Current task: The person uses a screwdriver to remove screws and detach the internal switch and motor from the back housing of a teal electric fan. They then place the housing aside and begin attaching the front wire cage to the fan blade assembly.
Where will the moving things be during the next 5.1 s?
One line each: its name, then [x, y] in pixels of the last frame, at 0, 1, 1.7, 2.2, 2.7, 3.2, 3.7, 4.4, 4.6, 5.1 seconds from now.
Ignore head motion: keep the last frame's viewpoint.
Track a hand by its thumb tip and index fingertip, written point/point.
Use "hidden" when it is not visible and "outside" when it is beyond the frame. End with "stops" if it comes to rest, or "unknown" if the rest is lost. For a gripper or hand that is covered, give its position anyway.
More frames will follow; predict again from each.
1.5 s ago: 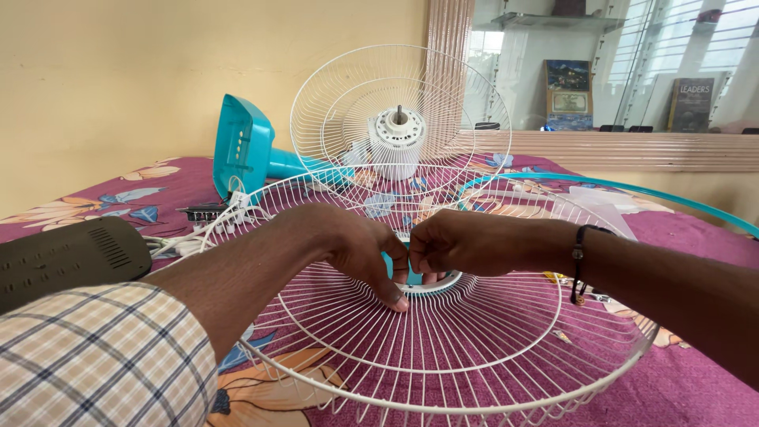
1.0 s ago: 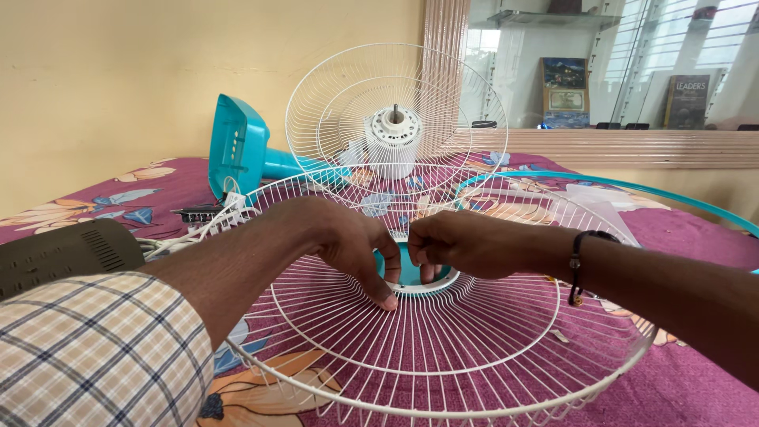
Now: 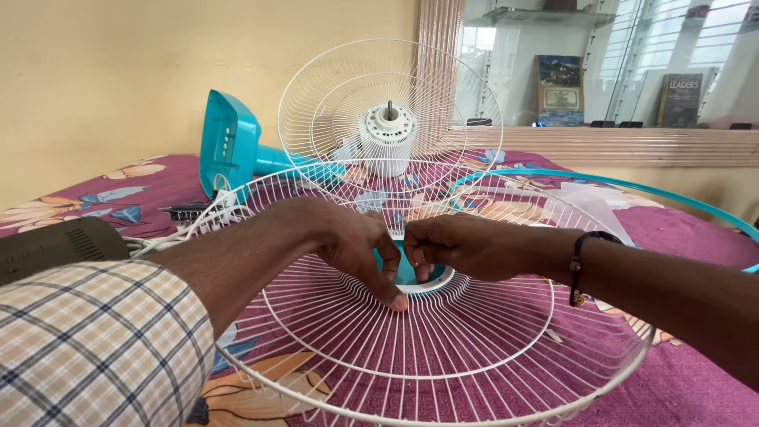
left hand: [401, 311]/[373, 290] [402, 310]/[374, 285] [403, 314]/[375, 287] [393, 316]/[400, 294] [405, 311]/[398, 289] [404, 304]/[381, 272] [384, 297]/[374, 263] [225, 199]/[233, 212] [216, 202]/[229, 213] [212, 210]/[234, 222]
right hand: [418, 257]/[421, 267] [414, 263]/[424, 270] [413, 262]/[424, 270] [419, 264]/[425, 271] [421, 264]/[428, 269] [400, 274]/[396, 276] [402, 281]/[398, 282] [391, 281]/[396, 282] stops

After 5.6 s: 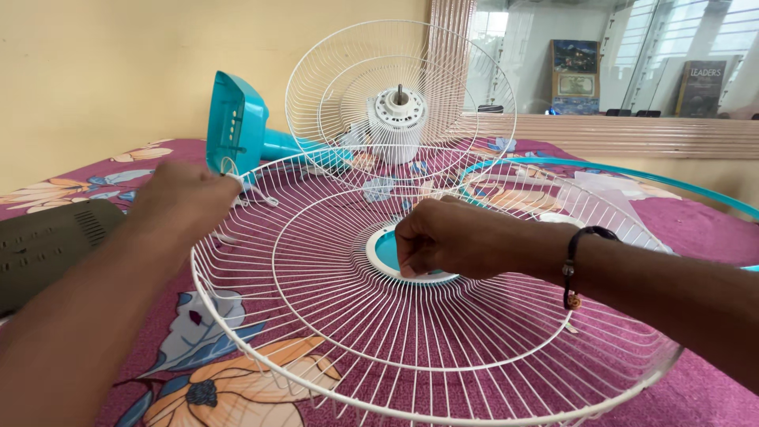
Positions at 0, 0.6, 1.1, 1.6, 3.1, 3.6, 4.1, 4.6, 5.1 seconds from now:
left hand: [233, 188]/[225, 199] [367, 247]/[390, 244] [343, 244]/[383, 253] [340, 246]/[385, 257] [492, 213]/[496, 199] [526, 237]/[507, 214] [456, 239]/[448, 219] [424, 249]/[422, 231] [440, 276]/[428, 240]
right hand: [404, 276]/[411, 273] [407, 278]/[413, 275] [415, 286]/[422, 282] [407, 272]/[399, 273] [676, 191]/[666, 193] [664, 280]/[656, 277] [621, 263]/[628, 263] [564, 177]/[560, 170] [467, 230]/[463, 230]

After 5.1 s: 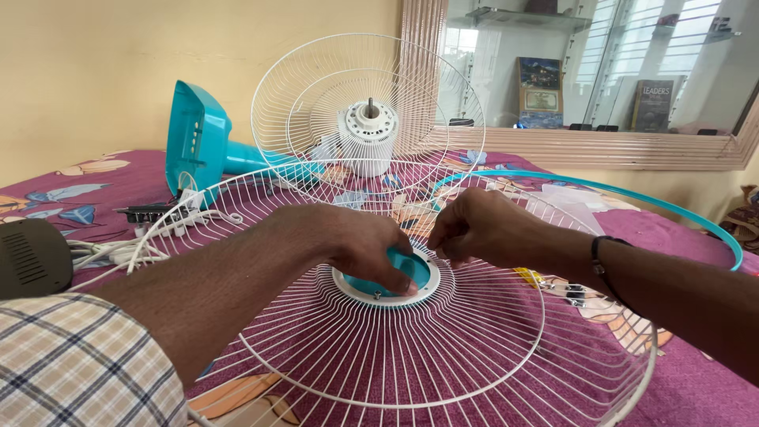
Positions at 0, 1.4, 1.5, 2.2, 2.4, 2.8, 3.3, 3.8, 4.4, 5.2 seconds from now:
left hand: [413, 298]/[401, 258] [412, 298]/[392, 260] [411, 299]/[391, 263] [409, 299]/[390, 263] [410, 301]/[391, 265] [411, 298]/[393, 267] [410, 298]/[392, 266] [407, 296]/[390, 266] [406, 300]/[390, 270] [407, 297]/[385, 294]
right hand: [440, 248]/[435, 248] [430, 262]/[426, 257] [429, 263]/[428, 258] [432, 260]/[430, 255] [427, 260]/[431, 255] [428, 265]/[436, 262] [433, 262]/[433, 260] [432, 262]/[429, 243] [433, 257]/[424, 254] [424, 270]/[424, 262]

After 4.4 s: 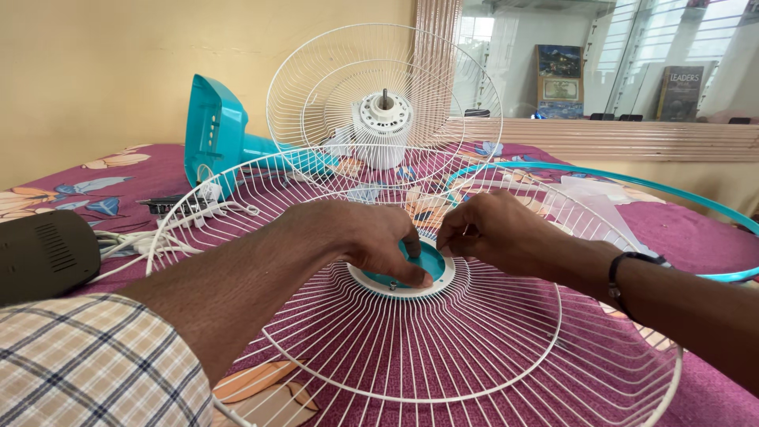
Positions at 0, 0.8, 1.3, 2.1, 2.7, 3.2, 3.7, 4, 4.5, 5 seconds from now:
small metal screw: [440, 251] hidden hidden [443, 247] [435, 247] [447, 246] [430, 232] [423, 243] [424, 247] [432, 230]
left hand: [422, 291]/[406, 261] [424, 288]/[401, 285] [420, 304]/[402, 273] [418, 299]/[395, 265] [432, 255]/[437, 244] [451, 245]/[449, 245] [432, 231]/[435, 226] [422, 242]/[420, 242] [423, 249]/[421, 248] [434, 231]/[431, 231]
right hand: [449, 248]/[441, 245] [440, 262]/[441, 254] [446, 257]/[443, 251] [468, 210]/[494, 244] [626, 200]/[627, 217] [586, 248]/[576, 253] [593, 244]/[573, 253] [596, 254]/[575, 261] [593, 249]/[581, 245] [568, 192]/[578, 160]

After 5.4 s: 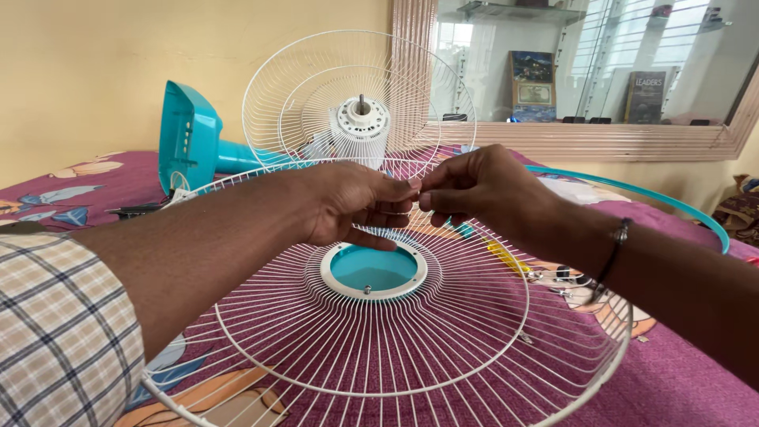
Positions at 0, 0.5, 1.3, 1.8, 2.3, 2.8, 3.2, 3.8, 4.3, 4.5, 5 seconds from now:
small metal screw: [417, 192] [411, 191] [420, 253] [419, 253] [417, 252] [419, 252] [418, 253] [419, 253] [420, 252] [418, 252] hidden
left hand: [415, 187]/[414, 204] [410, 190]/[405, 212] [408, 290]/[397, 253] [410, 290]/[398, 254] [409, 291]/[397, 254] [409, 291]/[396, 256] [409, 292]/[395, 259] [408, 291]/[393, 259] [409, 291]/[395, 259] [409, 292]/[393, 259] [410, 290]/[392, 245]
right hand: [427, 200]/[420, 198] [416, 196]/[418, 202] [430, 249]/[422, 244] [427, 245]/[416, 249] [418, 254]/[423, 252] [433, 240]/[418, 229] [421, 252]/[418, 251] [415, 256]/[432, 256] [427, 247]/[412, 238] [424, 249]/[418, 248] [418, 232]/[444, 246]

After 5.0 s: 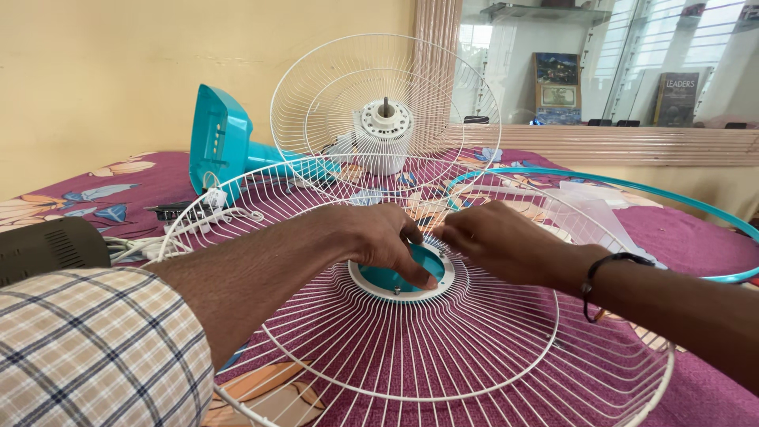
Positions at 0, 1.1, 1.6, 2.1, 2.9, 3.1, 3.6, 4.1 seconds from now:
left hand: [431, 291]/[412, 247] [431, 289]/[411, 246] [444, 259]/[414, 224] [510, 263]/[487, 206] [434, 261]/[413, 222] [395, 251]/[382, 212] [353, 282]/[335, 223] [348, 301]/[353, 246]
right hand: [440, 235]/[465, 250] [485, 206]/[480, 216] [721, 213]/[695, 217] [641, 302]/[631, 287] [636, 277]/[635, 275] [664, 238]/[651, 256] [508, 175]/[503, 187] [380, 211]/[373, 211]

